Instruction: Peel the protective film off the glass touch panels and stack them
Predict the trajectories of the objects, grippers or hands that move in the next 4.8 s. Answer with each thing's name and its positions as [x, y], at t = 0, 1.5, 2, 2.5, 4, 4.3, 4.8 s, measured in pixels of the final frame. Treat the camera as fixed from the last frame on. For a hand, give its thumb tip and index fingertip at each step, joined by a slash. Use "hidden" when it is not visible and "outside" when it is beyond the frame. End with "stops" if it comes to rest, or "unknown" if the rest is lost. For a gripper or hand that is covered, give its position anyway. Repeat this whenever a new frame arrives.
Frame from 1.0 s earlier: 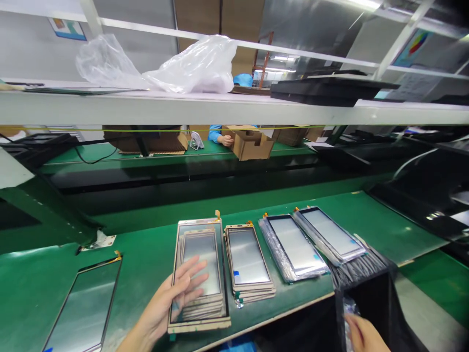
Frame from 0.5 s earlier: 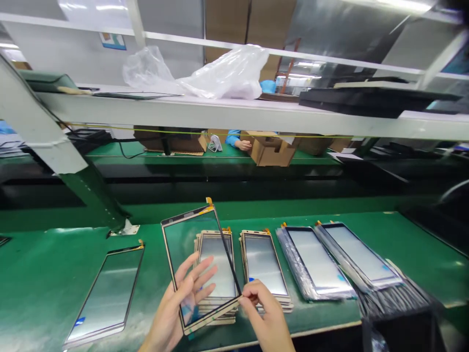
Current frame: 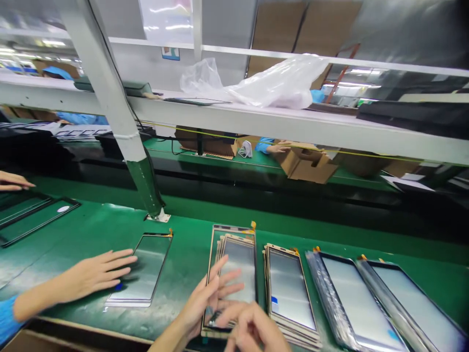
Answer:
glass touch panel: [231, 279] hidden hidden hidden hidden [87, 267] [87, 267]
glass touch panel: [357, 304] [357, 304] [357, 295] [358, 300] [347, 279] [286, 268] [252, 265]
clear protective film: [357, 304] [357, 304] [357, 295] [358, 300] [349, 282] [284, 268] [252, 265]

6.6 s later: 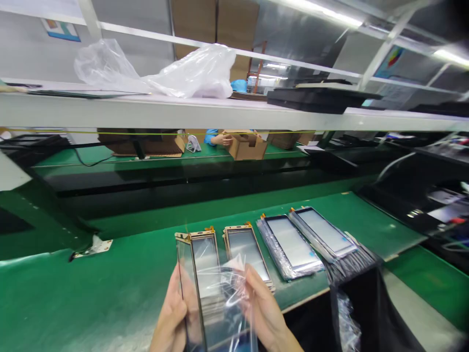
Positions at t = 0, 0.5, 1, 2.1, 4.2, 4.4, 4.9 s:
glass touch panel: [194, 298] [208, 292] [221, 287] [205, 325] [195, 266] [189, 272] [192, 283]
clear protective film: [226, 303] [446, 344] hidden hidden hidden hidden hidden
tan adhesive backing strip: hidden hidden hidden hidden hidden [203, 319] [194, 341]
right hand: [240, 273]/[240, 283] outside [346, 287]/[349, 295] [216, 276]/[216, 284] [282, 295]/[275, 292] [235, 293]/[232, 294] [187, 303]/[189, 314]

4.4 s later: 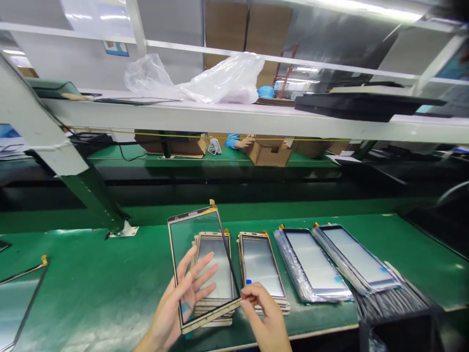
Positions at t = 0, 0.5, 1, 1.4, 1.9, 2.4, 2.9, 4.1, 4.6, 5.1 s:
glass touch panel: [203, 268] [207, 279] [186, 270] [179, 273] [156, 261] [85, 294] hidden hidden hidden hidden
glass touch panel: [314, 260] [314, 260] [314, 260] [314, 260] [314, 260] [314, 260] [314, 260] [314, 260] [313, 253] [311, 250]
clear protective film: [314, 260] [314, 260] [314, 260] [314, 260] [314, 260] [314, 260] [314, 260] [314, 260] [313, 253] [311, 250]
tan adhesive backing strip: [213, 316] [202, 335] [197, 315] [200, 320] hidden hidden hidden hidden hidden hidden
left hand: [188, 268]/[191, 246] [188, 274]/[200, 259] [174, 273]/[173, 254] [171, 283]/[168, 261] [158, 278]/[151, 260] [80, 284]/[72, 279] [227, 251]/[226, 245] [299, 252]/[297, 252] [295, 246]/[292, 246] [295, 238]/[291, 239]
right hand: [246, 298]/[243, 299] [200, 296]/[201, 307] [246, 274]/[244, 274] [232, 298]/[230, 303] unknown

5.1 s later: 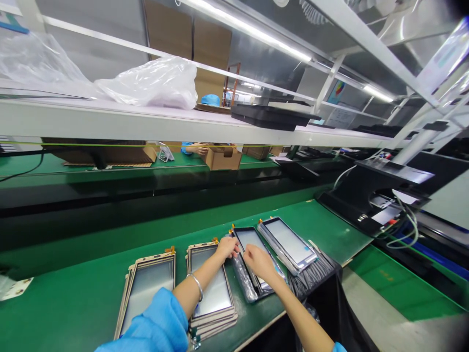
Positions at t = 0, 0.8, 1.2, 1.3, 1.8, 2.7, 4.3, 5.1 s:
glass touch panel: [256, 251] [261, 250] [274, 245] [281, 240] [199, 272] [135, 300] outside hidden
clear protective film: [256, 251] [261, 250] [274, 245] [281, 240] [199, 272] [136, 297] outside hidden
left hand: [242, 242]/[240, 243] [253, 231]/[253, 230] [244, 234]/[242, 232] [241, 238]/[238, 232] [175, 271]/[186, 250] [100, 341]/[127, 286] outside/[86, 320] unknown
right hand: [249, 254]/[248, 260] [249, 237]/[257, 239] [272, 223]/[274, 230] [281, 220]/[281, 225] [217, 262]/[218, 259] [133, 310]/[130, 320] [162, 309]/[168, 315] unknown

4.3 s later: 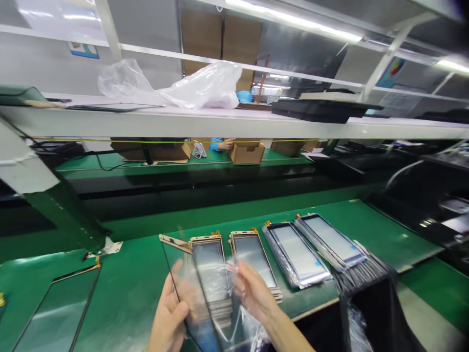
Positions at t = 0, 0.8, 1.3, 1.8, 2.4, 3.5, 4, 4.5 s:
glass touch panel: [187, 298] hidden hidden [219, 306] [210, 329] [176, 289] [203, 274] [190, 275]

